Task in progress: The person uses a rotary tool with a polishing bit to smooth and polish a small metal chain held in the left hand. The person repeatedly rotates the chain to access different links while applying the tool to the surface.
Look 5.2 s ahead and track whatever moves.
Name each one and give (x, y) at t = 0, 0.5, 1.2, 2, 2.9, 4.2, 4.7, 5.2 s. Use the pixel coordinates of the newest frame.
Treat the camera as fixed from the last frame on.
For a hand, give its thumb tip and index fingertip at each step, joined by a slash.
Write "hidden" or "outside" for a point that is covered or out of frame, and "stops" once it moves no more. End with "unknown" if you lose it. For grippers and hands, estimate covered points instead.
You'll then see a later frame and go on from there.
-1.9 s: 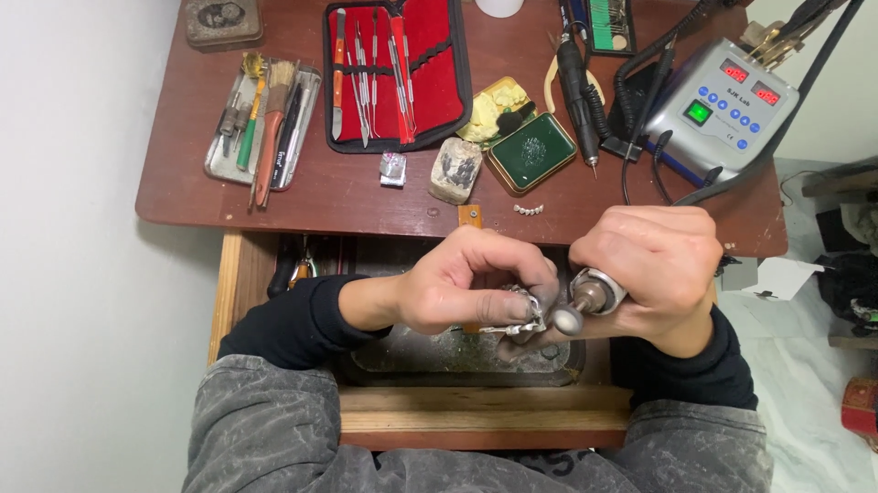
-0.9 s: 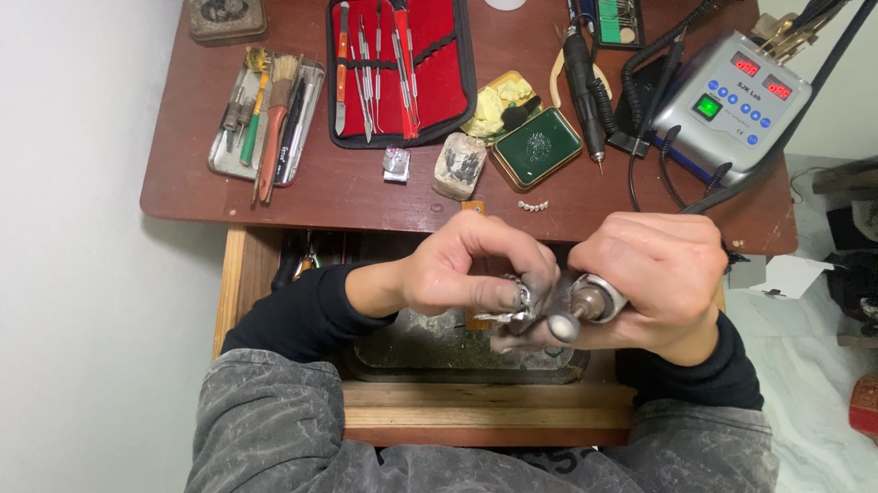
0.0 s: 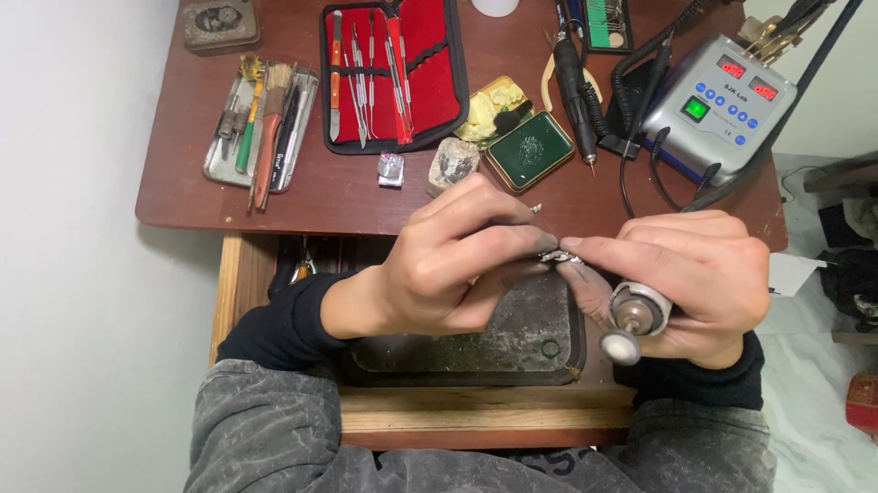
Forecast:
silver metal chain: (553, 256) (534, 273) (555, 295) (530, 260) (443, 168) (524, 242) (532, 283) (526, 292)
rotary tool with polishing wheel: (638, 310) (651, 318) (653, 324) (616, 337) (543, 187) (638, 216) (596, 281) (583, 295)
left hand: (540, 262)/(548, 238) (543, 281)/(553, 273) (536, 298)/(545, 281) (532, 258)/(536, 242) (427, 152)/(443, 149) (525, 235)/(537, 228) (536, 290)/(547, 284) (537, 310)/(552, 303)
right hand: (575, 302)/(568, 245) (563, 297)/(570, 273) (574, 315)/(569, 269) (535, 316)/(549, 262) (530, 186)/(525, 189) (592, 251)/(610, 207) (545, 317)/(580, 258) (543, 328)/(576, 270)

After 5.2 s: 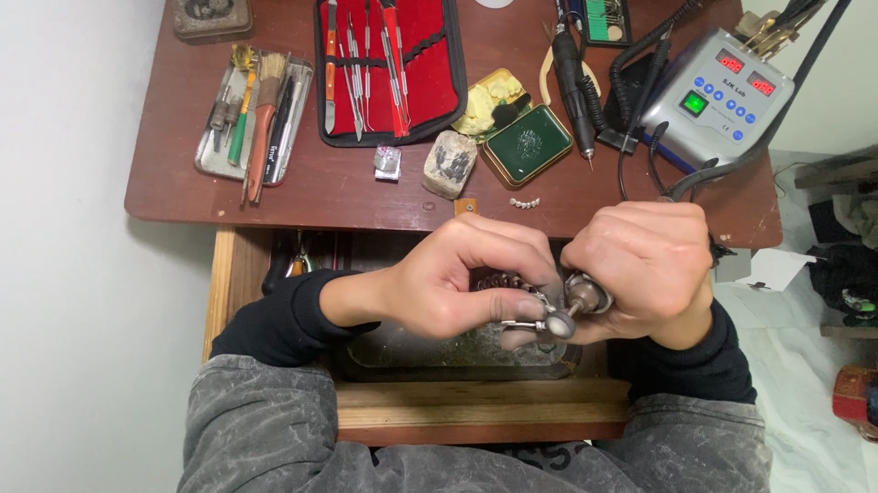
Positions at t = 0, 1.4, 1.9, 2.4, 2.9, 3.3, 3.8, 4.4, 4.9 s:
rotary tool with polishing wheel: (586, 293) (601, 285) (626, 279) (596, 276) (586, 277) (587, 280) (587, 281) (590, 291) (590, 289)
left hand: (540, 309)/(555, 301) (545, 313)/(559, 304) (549, 291)/(560, 286) (538, 287)/(546, 279) (537, 295)/(540, 289) (532, 292)/(537, 287) (535, 295)/(540, 286) (540, 299)/(543, 293) (543, 305)/(545, 298)
right hand: (547, 326)/(579, 268) (538, 329)/(586, 268) (537, 323)/(600, 267) (535, 325)/(580, 257) stops

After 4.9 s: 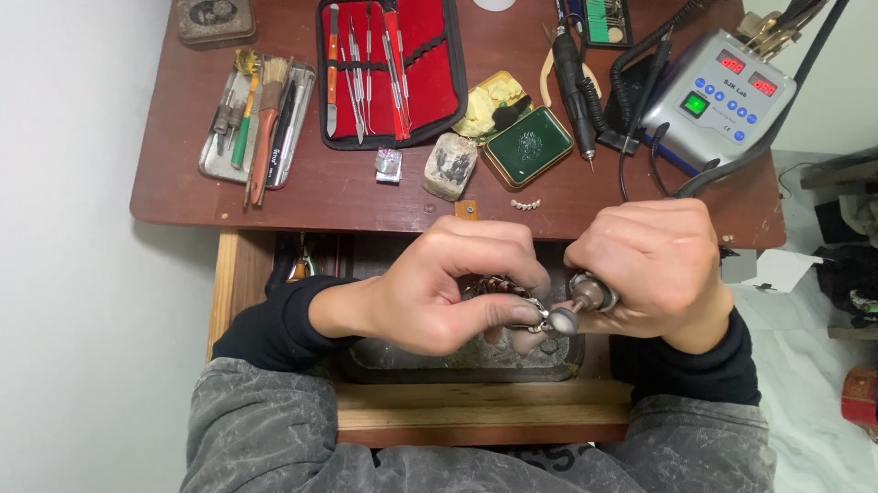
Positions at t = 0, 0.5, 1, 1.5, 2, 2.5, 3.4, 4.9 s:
rotary tool with polishing wheel: (590, 292) (590, 293) (589, 295) (607, 301) (592, 299) (593, 298) (594, 296) (600, 288)
right hand: (555, 329)/(579, 264) (562, 324)/(582, 267) (559, 315)/(583, 266) (571, 328)/(591, 274) (558, 331)/(585, 276) (553, 325)/(585, 271) (559, 324)/(585, 269) (528, 339)/(591, 271)

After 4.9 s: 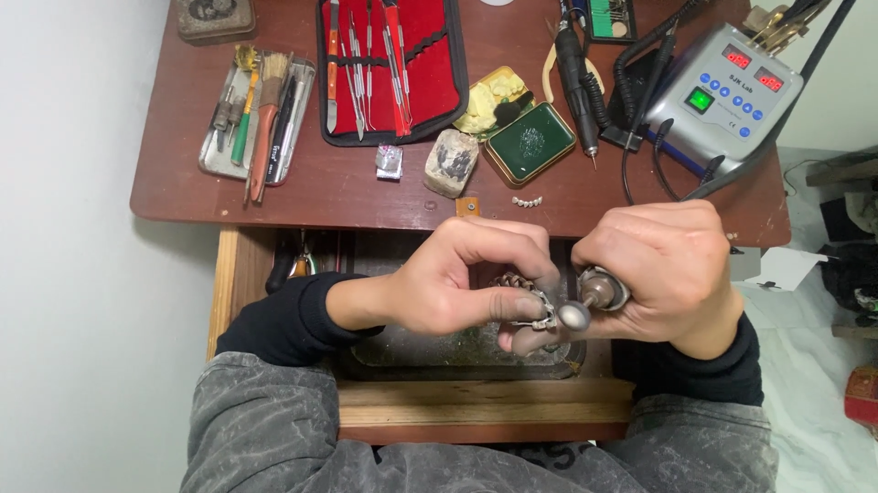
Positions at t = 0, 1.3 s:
right hand: (527, 339)/(592, 271) (549, 314)/(588, 271)

